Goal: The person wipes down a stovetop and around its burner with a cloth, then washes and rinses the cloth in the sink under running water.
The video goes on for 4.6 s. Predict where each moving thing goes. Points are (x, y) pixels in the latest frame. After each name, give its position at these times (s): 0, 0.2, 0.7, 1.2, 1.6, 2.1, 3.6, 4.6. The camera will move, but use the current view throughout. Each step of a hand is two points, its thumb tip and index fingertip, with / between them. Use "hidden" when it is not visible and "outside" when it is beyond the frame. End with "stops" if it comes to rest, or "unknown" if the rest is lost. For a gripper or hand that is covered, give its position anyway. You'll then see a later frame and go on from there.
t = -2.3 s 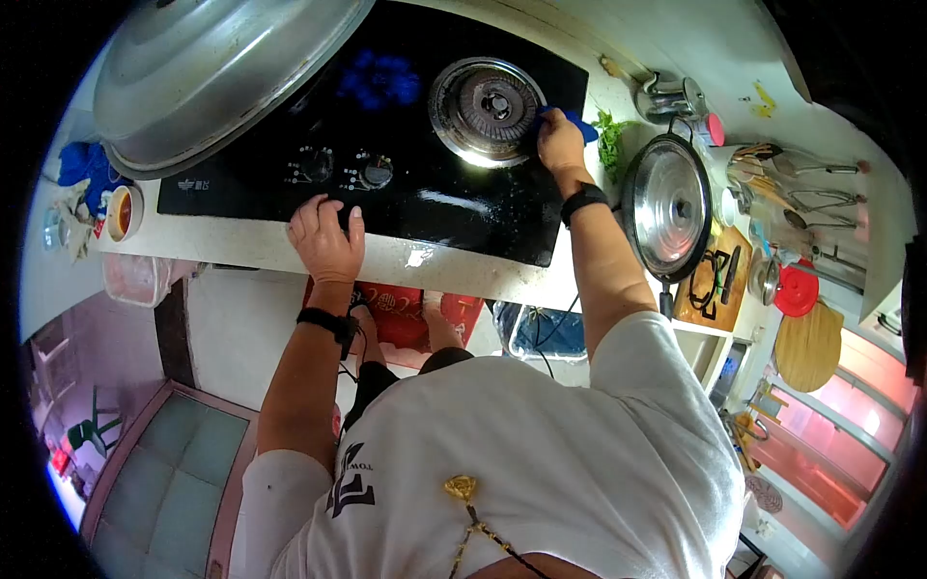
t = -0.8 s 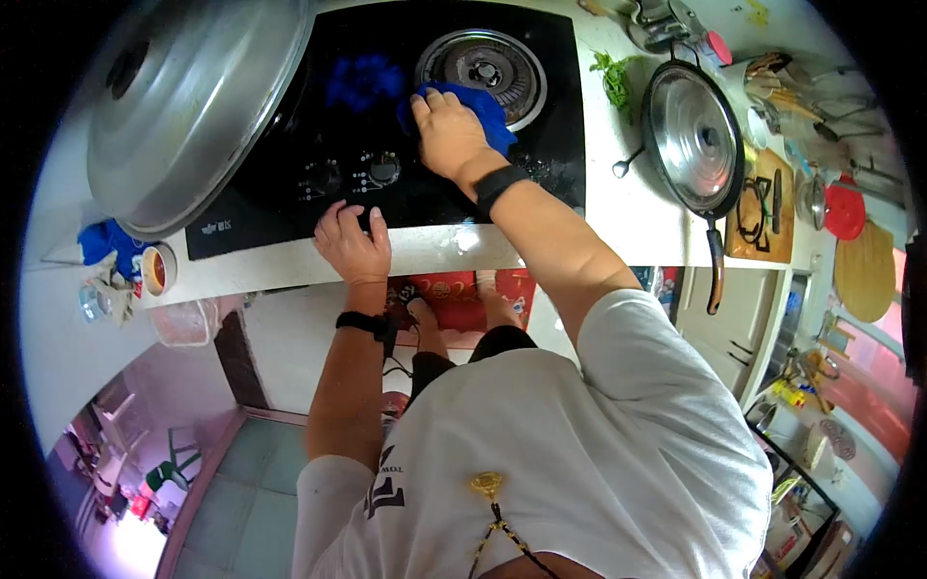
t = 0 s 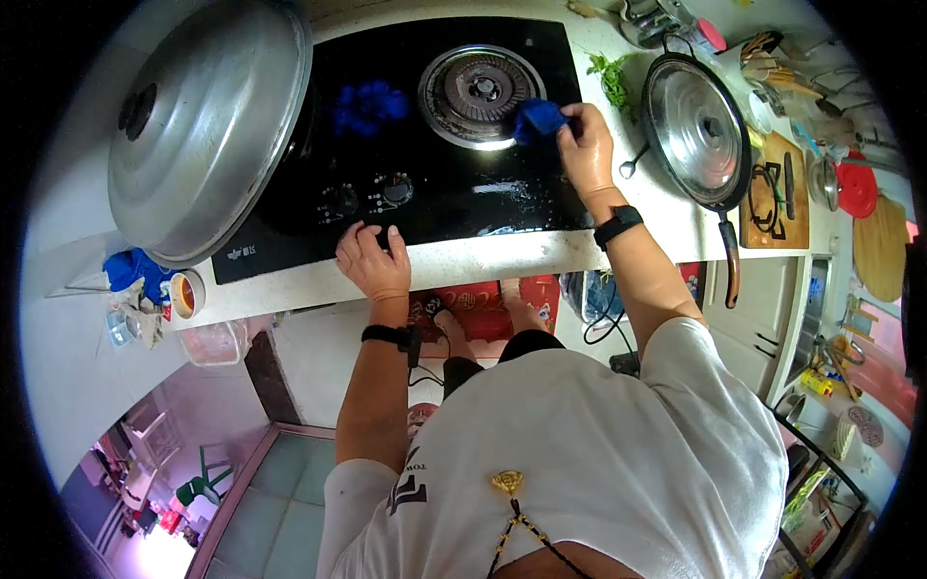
blue cleaning cloth: (539, 122) (525, 117) (506, 141) (527, 120) (560, 128) (532, 158) (565, 180) (490, 111)
left hand: (391, 227)/(376, 230) (391, 226)/(377, 229) (393, 228)/(376, 229) (391, 227)/(377, 229) (395, 226)/(377, 229) (481, 209)/(464, 188) (557, 176)/(540, 187) (460, 138)/(450, 121)
right hand: (559, 127)/(566, 110) (529, 135)/(537, 117) (486, 157)/(478, 135) (548, 133)/(533, 120) (535, 127)/(536, 115) (561, 144)/(542, 137) (590, 164)/(592, 147) (531, 105)/(531, 74)

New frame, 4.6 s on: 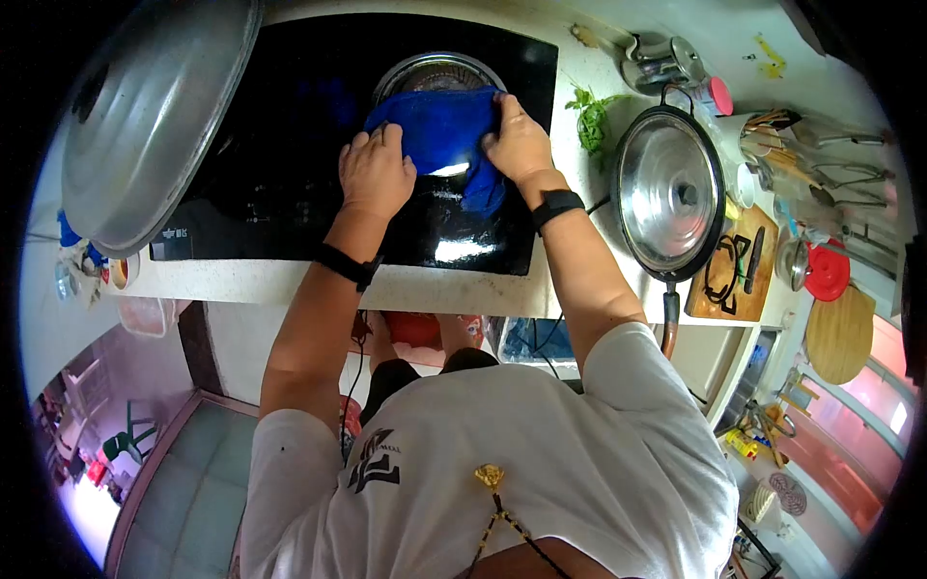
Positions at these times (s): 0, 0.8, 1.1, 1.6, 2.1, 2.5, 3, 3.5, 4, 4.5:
blue cleaning cloth: (442, 133) (451, 161) (458, 170) (474, 236) (454, 175) (442, 185) (397, 172) (475, 234) (445, 253) (412, 228)
left hand: (401, 158)/(395, 138) (447, 177)/(444, 169) (448, 178)/(448, 169) (446, 232)/(443, 223) (429, 182)/(424, 157) (425, 173)/(418, 155) (382, 138)/(377, 129) (455, 238)/(446, 221) (391, 252)/(388, 228) (395, 205)/(386, 195)
right hand: (490, 133)/(500, 99) (467, 179)/(469, 164) (471, 183)/(474, 169) (501, 233)/(507, 219) (477, 169)/(482, 151) (453, 181)/(456, 168) (403, 169)/(411, 161) (493, 244)/(499, 230) (476, 239)/(485, 225) (441, 242)/(454, 224)

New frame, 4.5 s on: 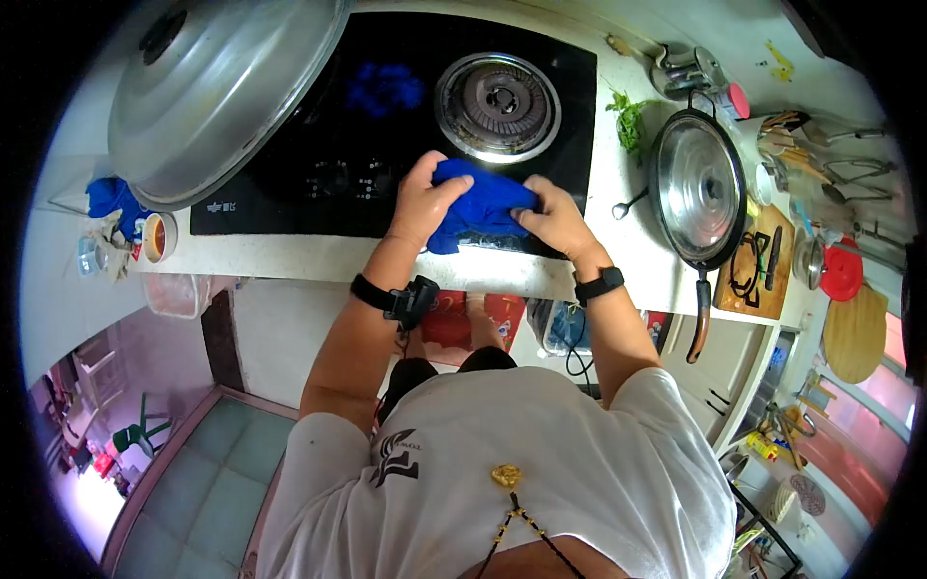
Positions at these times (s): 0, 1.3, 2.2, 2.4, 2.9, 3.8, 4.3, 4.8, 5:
blue cleaning cloth: (479, 204) (443, 159) (473, 166) (502, 184) (555, 158) (547, 149) (550, 150) (504, 58) (482, 55)
left hand: (468, 180)/(456, 173) (442, 125)/(450, 106) (459, 152)/(467, 131) (492, 168)/(496, 142) (553, 160)/(538, 123) (373, 220)/(371, 202) stops
right hand: (505, 219)/(516, 204) (447, 175)/(454, 138) (469, 190)/(479, 157) (507, 196)/(514, 163) (555, 154)/(556, 129) (545, 81)/(549, 82) (494, 55)/(506, 53) (447, 82)/(454, 73) (444, 105)/(447, 95)

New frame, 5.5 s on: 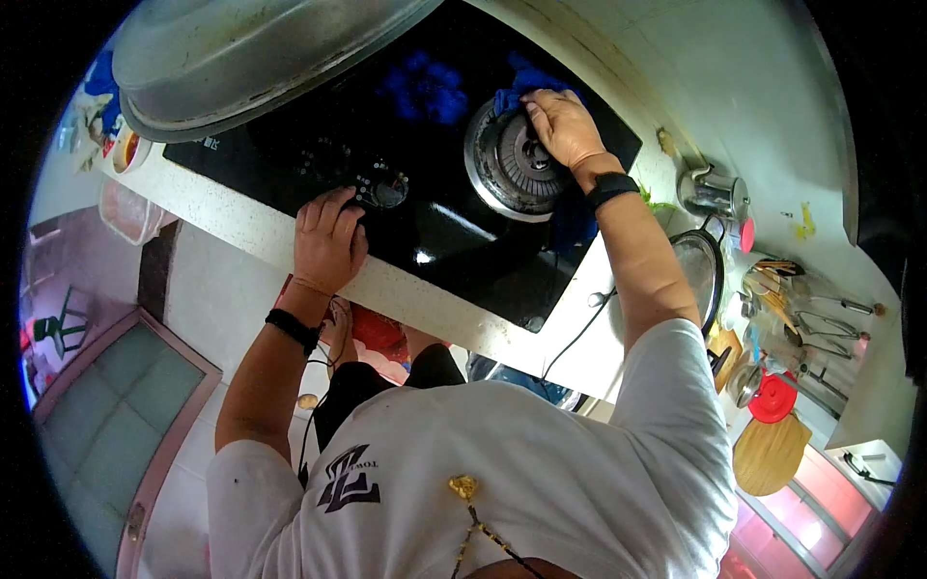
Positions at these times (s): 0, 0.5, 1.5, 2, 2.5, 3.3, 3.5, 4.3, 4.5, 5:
blue cleaning cloth: (536, 87) (571, 222) (513, 248) (515, 247) (514, 223) (520, 218) (534, 223) (572, 238) (576, 219) (573, 107)
right hand: (532, 107)/(528, 100) (584, 174)/(584, 163) (469, 148)/(479, 131) (451, 139)/(476, 121) (449, 123)/(475, 96) (495, 237)/(493, 214) (516, 245)/(512, 225) (609, 211)/(623, 204) (618, 160)/(633, 152) (517, 98)/(508, 87)

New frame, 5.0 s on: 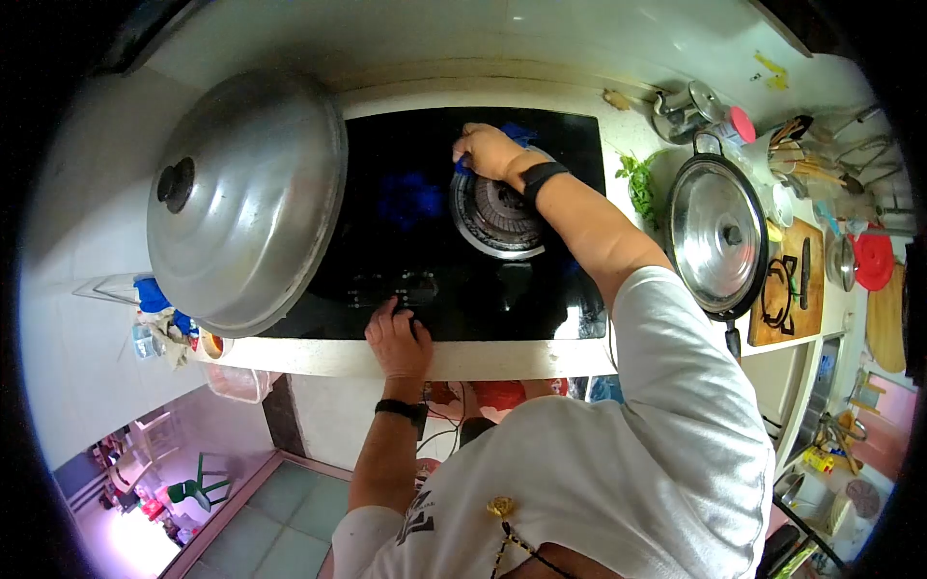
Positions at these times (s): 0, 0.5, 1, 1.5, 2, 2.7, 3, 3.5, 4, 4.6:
blue cleaning cloth: (513, 138) (558, 209) (546, 299) (598, 300) (579, 349) (624, 362) (653, 385) (605, 298) (689, 346) (581, 365)
right hand: (469, 162)/(456, 159) (563, 139)/(556, 128) (562, 262)/(557, 256) (567, 319)/(570, 294) (576, 361)/(575, 347) (610, 370)/(619, 355) (649, 389)/(658, 376) (604, 296)/(610, 282) (696, 340)/(706, 335) (558, 381)/(557, 369)

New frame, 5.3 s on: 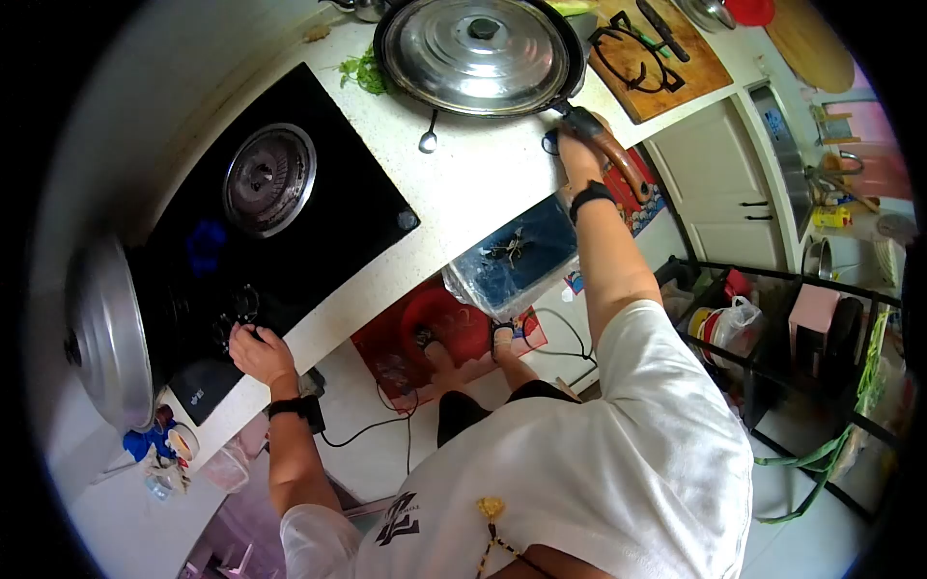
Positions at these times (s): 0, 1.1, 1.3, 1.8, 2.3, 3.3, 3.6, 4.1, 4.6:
blue cleaning cloth: (558, 140) (335, 143) (342, 138) (451, 261) (494, 256) (293, 190) (273, 235) (271, 241) (297, 171)
right hand: (565, 120)/(568, 121) (330, 124)/(340, 111) (333, 131)/(341, 119) (452, 263)/(440, 249) (490, 256)/(493, 244) (295, 196)/(294, 178) (274, 240)/(270, 229) (278, 231)/(269, 227) (299, 173)/(294, 162)

